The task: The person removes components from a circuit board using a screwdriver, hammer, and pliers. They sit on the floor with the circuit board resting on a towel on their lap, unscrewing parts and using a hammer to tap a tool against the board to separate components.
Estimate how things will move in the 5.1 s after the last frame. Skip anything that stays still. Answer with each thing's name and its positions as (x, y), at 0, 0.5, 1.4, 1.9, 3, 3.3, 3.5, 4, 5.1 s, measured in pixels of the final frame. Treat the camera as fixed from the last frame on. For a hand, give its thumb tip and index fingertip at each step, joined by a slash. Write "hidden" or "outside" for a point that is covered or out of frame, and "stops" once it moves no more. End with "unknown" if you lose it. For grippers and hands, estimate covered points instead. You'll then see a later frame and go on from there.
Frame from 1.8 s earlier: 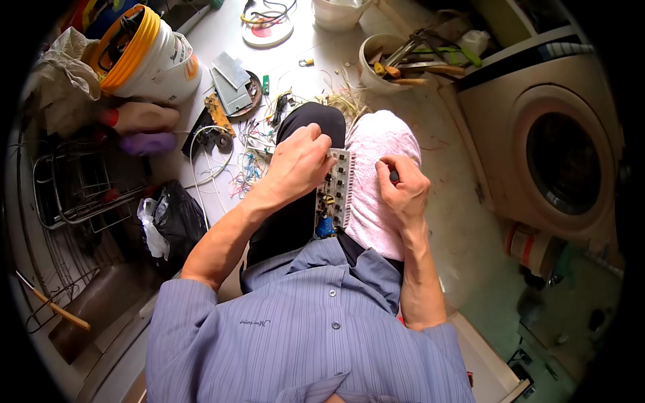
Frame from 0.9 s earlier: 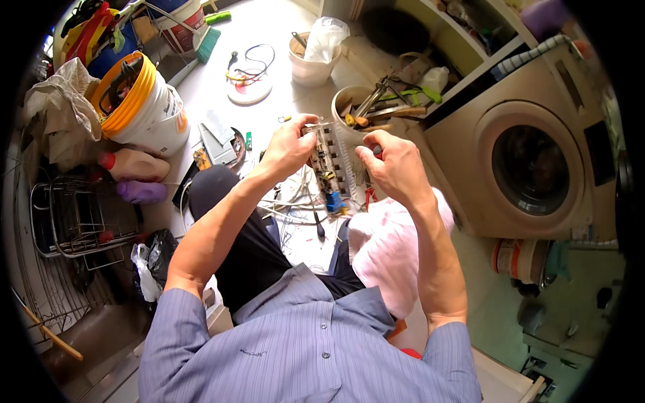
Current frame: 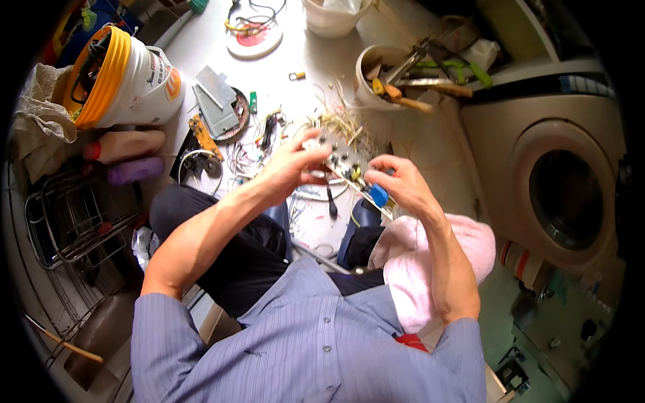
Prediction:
circuit board with heat sink: (351, 174) (311, 171) (319, 189) stops
red and black screwdriver: (388, 173) (361, 174) (379, 198) (388, 184) (375, 165) (344, 178) (298, 163) (289, 149) (237, 89)
left hand: (328, 150)/(327, 133) (315, 160)/(317, 163) (310, 178)/(312, 179) (312, 184)/(317, 186) (375, 175)/(372, 172) (350, 166)/(345, 168) (313, 167)/(309, 167) (305, 178)/(299, 172) (257, 85)/(249, 86)
right hand: (369, 176)/(369, 175) (347, 175)/(352, 170) (367, 197)/(375, 187) (367, 178)/(377, 165) (379, 184)/(388, 158) (513, 229)/(515, 219) (427, 258)/(426, 257) (339, 282)/(337, 285) (447, 118)/(453, 118)

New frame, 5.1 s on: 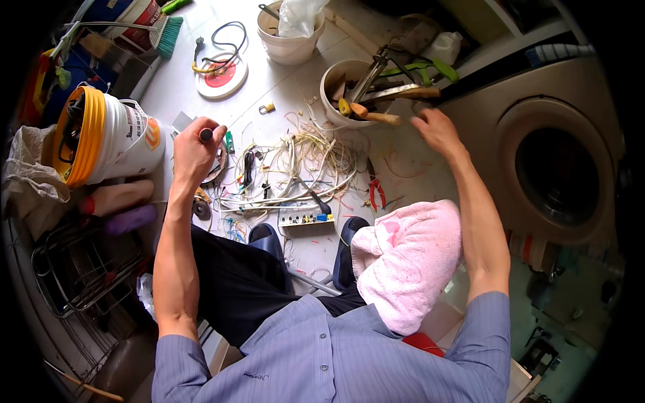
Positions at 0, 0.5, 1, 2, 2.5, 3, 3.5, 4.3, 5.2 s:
red and black screwdriver: (206, 135) (217, 139) (226, 142) (256, 133) (305, 170) (349, 237) (333, 244) (329, 240) (326, 240)
wooden-handled claw hammer: (377, 117) (380, 114) (386, 108) (434, 97) (478, 146) (388, 235) (365, 229) (354, 229) (348, 227)
left hand: (222, 128)/(217, 130) (237, 130)/(228, 133) (244, 135)/(236, 137) (272, 135)/(261, 135) (319, 172)/(310, 177) (357, 229)/(350, 229) (340, 236)/(333, 232) (335, 234)/(328, 228) (333, 233)/(326, 227)
right hand: (415, 120)/(422, 119) (399, 117)/(399, 118) (421, 110)/(414, 105) (442, 145)/(442, 137) (458, 139)/(460, 139) (376, 229)/(374, 234) (350, 227)/(351, 233) (339, 232)/(343, 239) (336, 232)/(339, 239)

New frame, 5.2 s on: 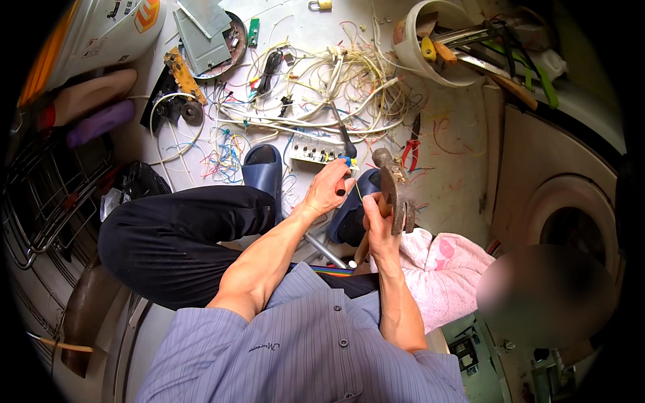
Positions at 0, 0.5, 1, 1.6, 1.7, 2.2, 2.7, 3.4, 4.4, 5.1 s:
wooden-handled claw hammer: (387, 201) (386, 199) (386, 199) (383, 198) (384, 197) (366, 219) (355, 222) (347, 195) (342, 194) (338, 191)
right hand: (368, 197)/(366, 205) (367, 197)/(366, 204) (366, 197)/(365, 206) (365, 199)/(367, 201) (365, 199)/(369, 197) (361, 225)/(369, 213) (360, 226)/(360, 214) (342, 200)/(352, 181) (343, 201)/(345, 186) (343, 198)/(342, 181)

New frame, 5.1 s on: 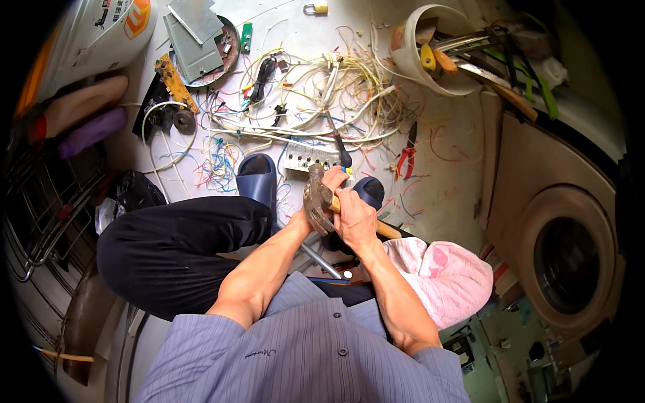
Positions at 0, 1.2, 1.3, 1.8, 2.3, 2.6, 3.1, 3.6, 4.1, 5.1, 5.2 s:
circuit board with heat sink: (314, 160) (314, 160) (314, 160) (314, 160) (314, 160) (314, 160) (314, 160) (314, 160) (315, 168) (334, 178) (342, 181)
red and black screwdriver: hidden (340, 187) (340, 186) (338, 189) (339, 185) (338, 186) (339, 192) (343, 187) (350, 195) (369, 215) (382, 219)
wooden-handled claw hammer: (334, 205) (364, 231) (364, 234) (369, 246) (370, 231) (367, 232) (380, 175) (390, 190) stops
left hand: (344, 192)/(347, 178) (348, 180)/(344, 180) (348, 180)/(344, 179) (346, 177)/(343, 175) (347, 180)/(342, 177) (348, 184)/(342, 184) (349, 182)/(346, 178) (348, 184)/(346, 177) (293, 159)/(282, 159) (311, 187)/(314, 159) (313, 195)/(323, 160)
right hand: (339, 209)/(338, 193) (363, 234)/(368, 227) (362, 238)/(367, 231) (369, 233)/(374, 231) (367, 229)/(374, 227) (367, 225)/(373, 223) (376, 183)/(386, 178) (341, 181)/(351, 184) (339, 176)/(343, 182) (374, 203)/(374, 197) (389, 216)/(387, 207)

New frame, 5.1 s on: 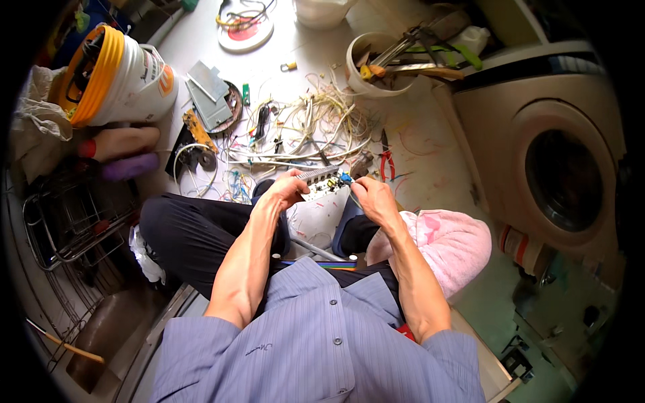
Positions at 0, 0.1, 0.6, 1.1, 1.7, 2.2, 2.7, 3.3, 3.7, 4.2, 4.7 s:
circuit board with heat sink: (324, 181) (329, 177) (360, 216) (395, 256) (378, 229) (374, 214) (351, 247) stops
red and black screwdriver: (355, 197) (362, 191) (410, 251) (417, 275) (398, 270) (430, 264) (390, 265) stops
left hand: (308, 191)/(308, 173) (308, 192)/(313, 168) (319, 257)/(343, 193) (361, 277)/(372, 253) (360, 202)/(384, 213) (370, 175)/(387, 191) (355, 200)/(373, 221) stops
right hand: (355, 184)/(356, 184) (365, 184)/(364, 183) (421, 266)/(423, 251) (421, 286)/(424, 276) (399, 284)/(406, 271) (426, 277)/(435, 263) (399, 275)/(398, 262) stops

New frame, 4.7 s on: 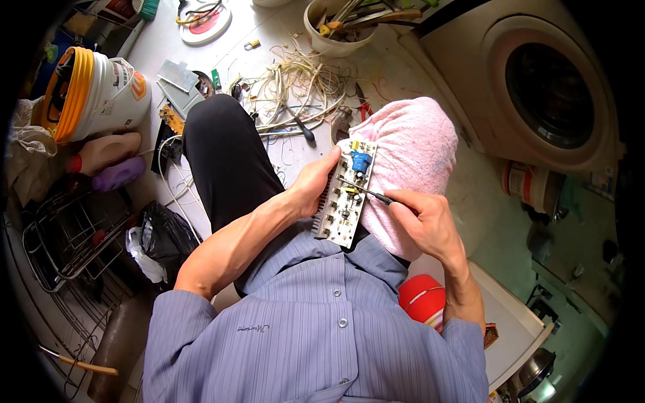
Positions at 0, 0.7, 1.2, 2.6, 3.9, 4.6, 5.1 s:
circuit board with heat sink: (344, 193) (345, 195) (343, 194) (320, 189) (317, 189) (319, 188) (323, 190)
red and black screwdriver: (384, 199) (385, 199) (384, 199) (346, 188) (360, 175) (363, 183) (369, 179)
left hand: (337, 147)/(362, 163) (337, 150)/(362, 166) (337, 148)/(362, 166) (302, 147)/(330, 160) (298, 149)/(327, 159) (301, 147)/(330, 158) (307, 147)/(338, 161)
right hand: (396, 206)/(391, 195) (396, 208)/(391, 197) (396, 203)/(386, 200) (358, 201)/(363, 188) (365, 155)/(378, 157) (370, 182)/(376, 165) (378, 177)/(383, 166)

